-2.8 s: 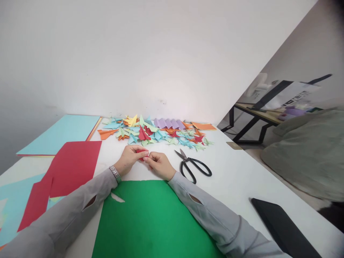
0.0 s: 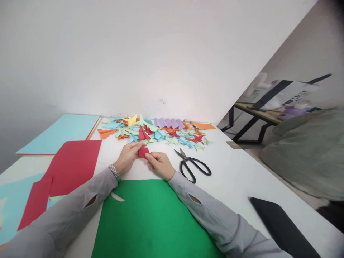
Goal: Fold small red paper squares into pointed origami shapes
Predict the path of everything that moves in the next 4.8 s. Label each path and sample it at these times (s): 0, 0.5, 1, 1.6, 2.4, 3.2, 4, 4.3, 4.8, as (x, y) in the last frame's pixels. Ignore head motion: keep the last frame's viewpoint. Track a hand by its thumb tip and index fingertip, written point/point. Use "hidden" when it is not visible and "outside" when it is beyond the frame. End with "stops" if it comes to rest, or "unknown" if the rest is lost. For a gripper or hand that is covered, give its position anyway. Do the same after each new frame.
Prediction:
small red folded origami paper: (144, 153) (148, 159) (146, 154) (149, 154) (150, 156) (149, 153) (151, 151) stops
left hand: (144, 142)/(146, 146) (152, 158)/(150, 157) (148, 151)/(145, 149) (149, 152)/(147, 151) (151, 153)/(148, 156) (151, 152)/(149, 151) (149, 150)/(147, 149) (150, 152)/(148, 149) (150, 151)/(147, 153)
right hand: (145, 153)/(149, 166) (149, 149)/(149, 166) (149, 149)/(151, 163) (150, 149)/(150, 153) stops

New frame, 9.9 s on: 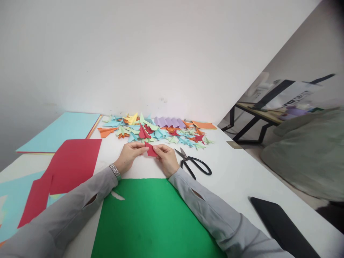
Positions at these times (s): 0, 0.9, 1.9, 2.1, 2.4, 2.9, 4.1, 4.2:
left hand: (149, 149)/(146, 147) (152, 153)/(150, 155) (152, 153)/(149, 155) (153, 154)/(150, 156) (153, 154)/(149, 158) (151, 153)/(149, 155) (150, 152)/(147, 139) (149, 151)/(148, 142)

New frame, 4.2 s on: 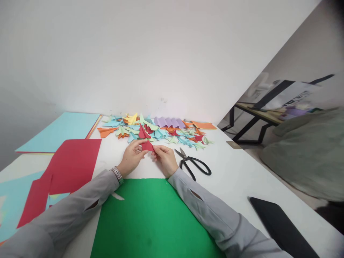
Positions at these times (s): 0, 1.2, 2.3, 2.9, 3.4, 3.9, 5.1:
left hand: (149, 151)/(148, 142) (144, 144)/(146, 140) (150, 150)/(148, 142) (150, 153)/(150, 140) (150, 151)/(151, 142) stops
right hand: (153, 146)/(152, 151) (150, 149)/(150, 152) (151, 147)/(149, 154) (153, 146)/(153, 143) (153, 145)/(152, 149) (153, 146)/(151, 147) (148, 150)/(150, 153)

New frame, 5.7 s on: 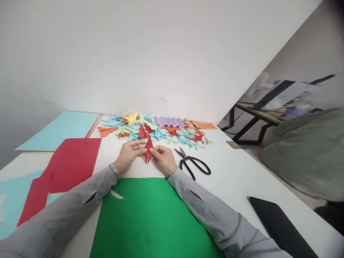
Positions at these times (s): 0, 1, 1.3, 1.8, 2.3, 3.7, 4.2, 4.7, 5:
small red folded origami paper: (148, 150) (148, 154) (147, 151) (144, 156) (145, 153) (150, 157) stops
left hand: (149, 149)/(146, 143) (151, 154)/(147, 147) (149, 150)/(145, 145) (146, 143)/(146, 151) (141, 140)/(142, 145) (151, 152)/(151, 156) (150, 150)/(151, 151) (150, 150)/(151, 152) (152, 152)/(152, 153)
right hand: (149, 148)/(151, 153) (148, 150)/(152, 154) (149, 149)/(150, 154) (146, 154)/(150, 158) (147, 150)/(148, 154) (159, 153)/(153, 151) (157, 158)/(150, 153) stops

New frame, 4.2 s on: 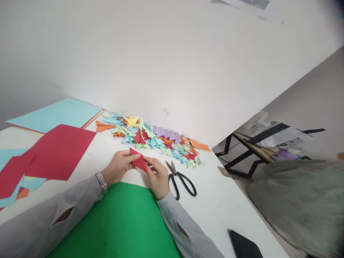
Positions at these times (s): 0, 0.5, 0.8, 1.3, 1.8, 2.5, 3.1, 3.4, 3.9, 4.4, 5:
left hand: (142, 155)/(142, 156) (142, 155)/(142, 157) (143, 157)/(143, 158) (144, 158)/(143, 158) (145, 163)/(143, 161) stops
right hand: (146, 164)/(141, 157) (147, 166)/(140, 163) (147, 165)/(140, 161) (144, 165)/(141, 162) (146, 161)/(148, 164) (146, 161)/(150, 163) (145, 161)/(144, 166) stops

